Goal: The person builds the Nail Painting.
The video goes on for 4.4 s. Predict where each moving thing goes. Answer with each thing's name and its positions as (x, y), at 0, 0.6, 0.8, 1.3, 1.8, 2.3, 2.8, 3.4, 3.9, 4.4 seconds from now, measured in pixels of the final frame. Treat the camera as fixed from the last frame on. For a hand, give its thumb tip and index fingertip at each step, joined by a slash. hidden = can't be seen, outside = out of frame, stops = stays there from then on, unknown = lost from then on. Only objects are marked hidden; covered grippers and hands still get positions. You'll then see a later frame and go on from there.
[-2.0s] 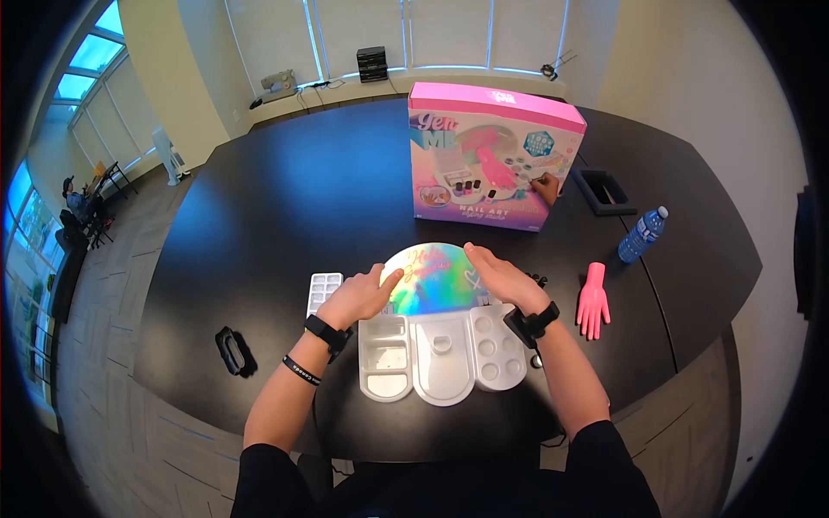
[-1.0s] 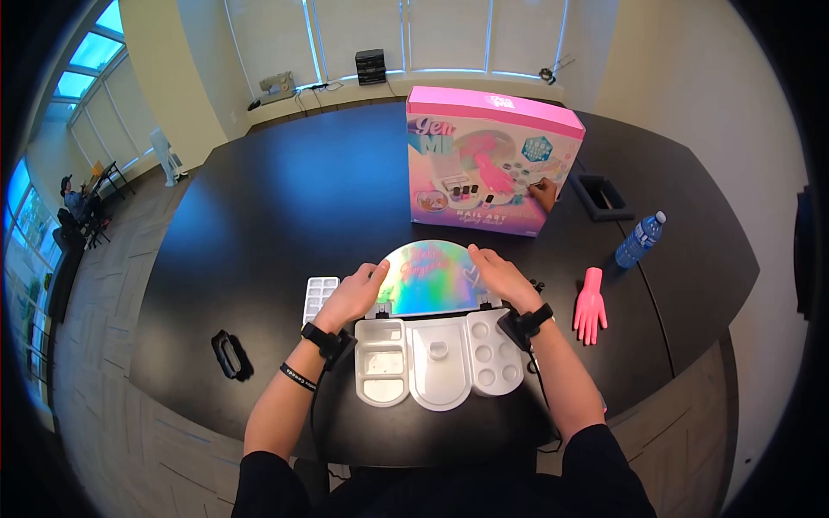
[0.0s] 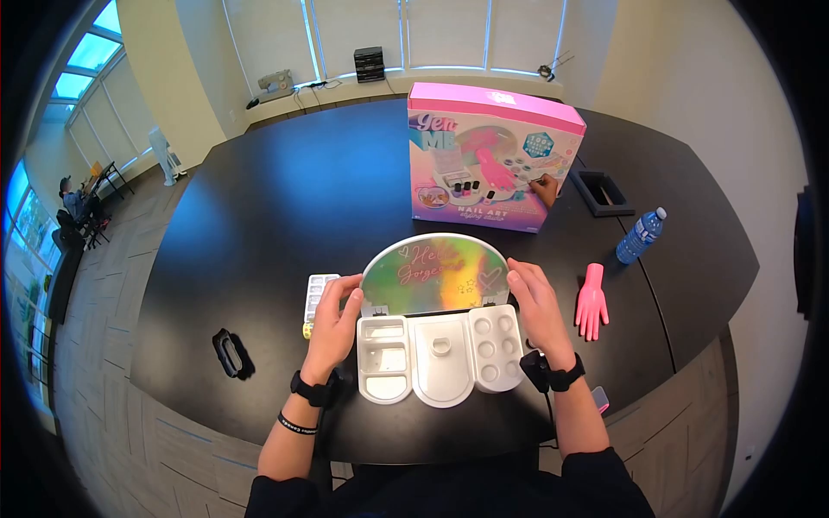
holographic semicircular lid: (434, 275) (434, 287) stops
left hand: (358, 290)/(361, 277) (367, 301)/(364, 289) (365, 301)/(364, 292) (361, 300)/(364, 297) (364, 301)/(364, 299) (364, 302)/(364, 299) (358, 306)/(357, 291) (339, 326)/(338, 314) (349, 340)/(349, 330) (359, 347)/(358, 334)
right hand: (506, 272)/(509, 257) (507, 286)/(508, 274) (508, 289)/(507, 278) (508, 295)/(508, 283) (509, 296)/(508, 284) (510, 297)/(509, 283) (548, 294)/(550, 277) (579, 307)/(603, 278) (571, 317)/(601, 283) (579, 312)/(609, 277)

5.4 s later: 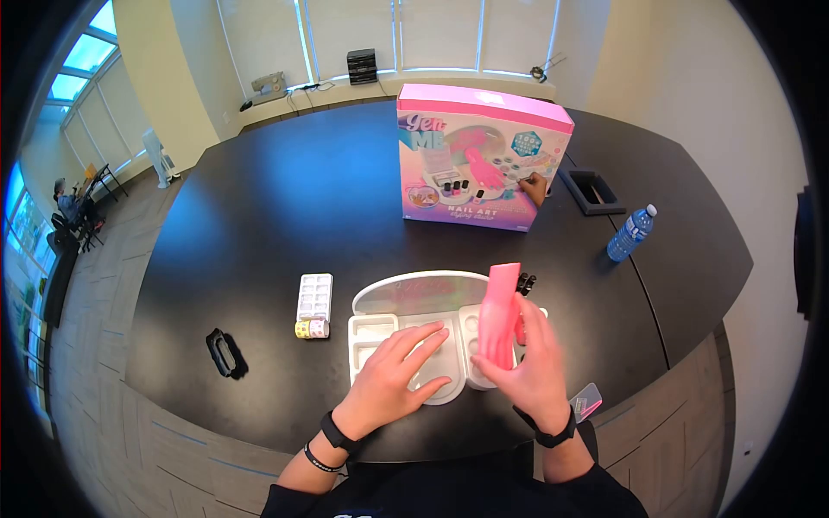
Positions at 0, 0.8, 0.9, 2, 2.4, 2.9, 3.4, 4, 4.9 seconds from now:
pink practice hand: (499, 324) (444, 343) (441, 344) (433, 348) stops
left hand: (445, 378)/(447, 329) (428, 393)/(434, 334) (425, 394)/(432, 334) (415, 392)/(423, 338) (415, 392)/(422, 339) (415, 392)/(421, 340) (414, 393)/(419, 337) (418, 390)/(424, 334) (422, 385)/(424, 335)
right hand: (476, 357)/(516, 293) (448, 363)/(461, 324) (448, 362)/(458, 326) (444, 362)/(446, 334) (441, 364)/(445, 335) (438, 366)/(445, 337) (437, 369)/(445, 337) (436, 368)/(444, 334) (433, 369)/(444, 330)

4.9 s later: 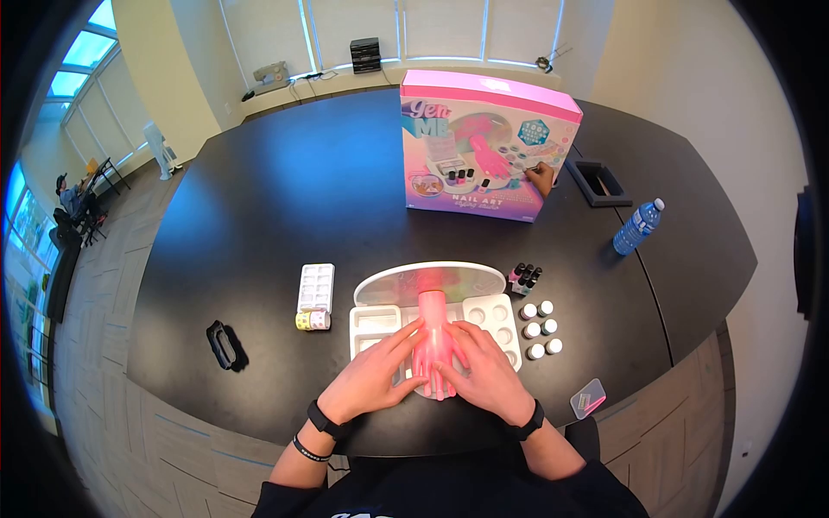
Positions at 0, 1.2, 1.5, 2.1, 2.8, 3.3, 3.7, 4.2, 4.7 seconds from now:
white compartment case of nail tips: (316, 286) (316, 286) (316, 286) (322, 279) (314, 256) (350, 299) (367, 302) (373, 303) (375, 305)
left hand: (424, 379)/(427, 328) (325, 299)/(313, 283) (324, 283)/(305, 267) (332, 289)/(310, 265) (328, 268)/(292, 226) (374, 303)/(325, 268) (390, 305)/(341, 274) (391, 307)/(348, 277) (391, 310)/(353, 283)
right hand: (436, 362)/(447, 323) (515, 327)/(524, 297) (535, 322)/(545, 293) (535, 324)/(541, 297) (539, 324)/(545, 298) (536, 326)/(541, 305) stops

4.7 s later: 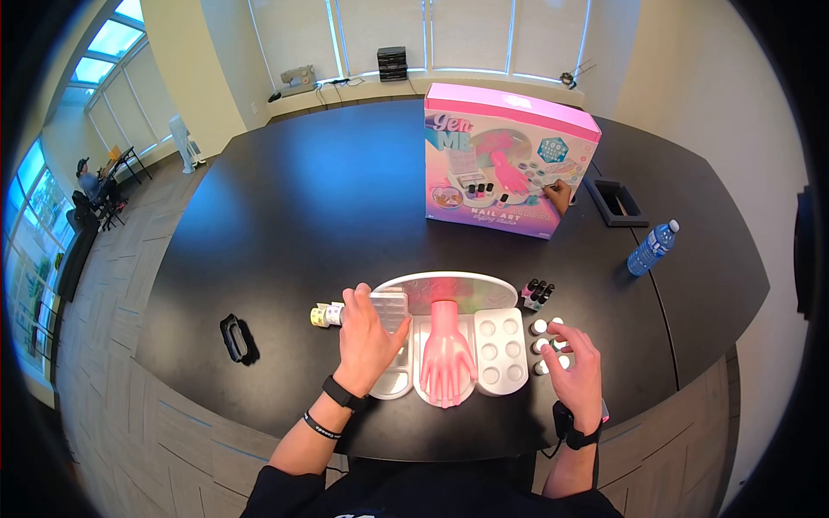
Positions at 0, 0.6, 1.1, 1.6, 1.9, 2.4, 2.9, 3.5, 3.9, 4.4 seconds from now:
yellow sticker roll: (319, 316) (319, 316) (319, 316) (317, 314) (314, 314) (321, 318) (367, 346) (378, 353) stops
left hand: (404, 317)/(368, 288) (352, 291)/(335, 271) (312, 318)/(321, 280) (319, 324)/(325, 292) (317, 323)/(319, 301) (325, 328)/(322, 308) (368, 356)/(370, 335) (376, 362)/(381, 341) stops

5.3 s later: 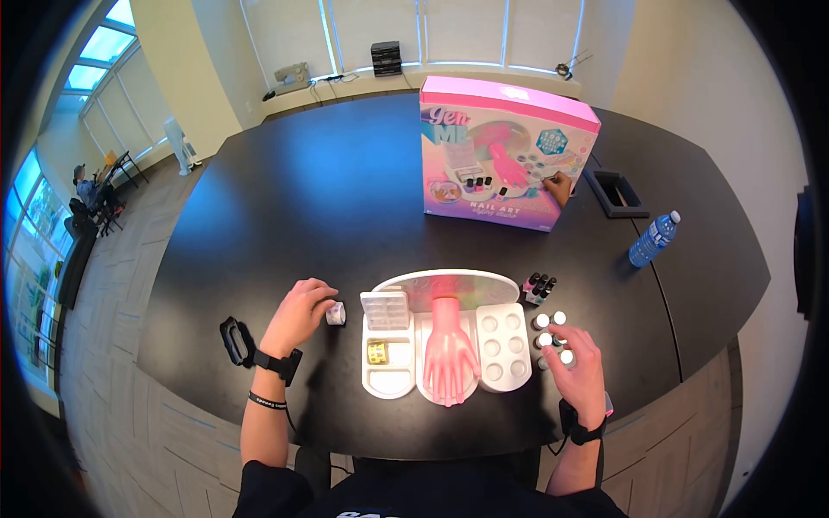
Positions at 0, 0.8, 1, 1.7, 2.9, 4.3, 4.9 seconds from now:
white and purple sticker roll: (335, 313) (334, 316) (333, 313) (389, 349) (398, 352) hidden hidden
left hand: (329, 298)/(331, 291) (337, 313)/(339, 304) (336, 312)/(337, 302) (387, 351)/(390, 336) (401, 361)/(403, 344) (401, 357)/(401, 350) (405, 365)/(410, 353)
right hand: (546, 348)/(551, 326) (548, 346)/(553, 327) (549, 347)/(554, 326) (546, 347)/(549, 326) (553, 334)/(560, 314) (530, 280)/(530, 265) (541, 278)/(544, 259)

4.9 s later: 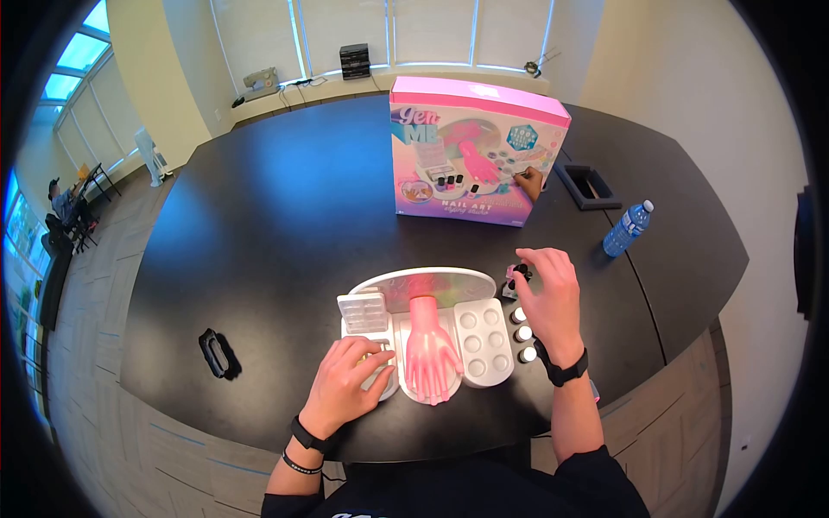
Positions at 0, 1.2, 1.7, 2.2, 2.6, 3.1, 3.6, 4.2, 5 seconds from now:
nail polish bottle with black cap: (516, 272) (398, 372) (352, 375) stops
pink nail polish bottle with black cap: hidden (515, 278) (515, 278) (515, 278) (515, 278) (516, 278) (513, 272) (482, 313) (408, 389)
left hand: (388, 367)/(391, 354) (399, 381)/(394, 341) (359, 379)/(356, 365) (361, 381)/(358, 369) (360, 380)/(356, 370) (360, 382)/(357, 368) (359, 385)/(350, 361) (375, 381)/(368, 362) (413, 394)/(409, 364)
right hand: (518, 272)/(519, 252) (402, 382)/(394, 358) (456, 348)/(459, 329) (514, 299)/(514, 285) (527, 274)/(524, 265) (518, 268)/(517, 265) (522, 262)/(523, 254) (499, 302)/(505, 292) (414, 392)/(411, 375)

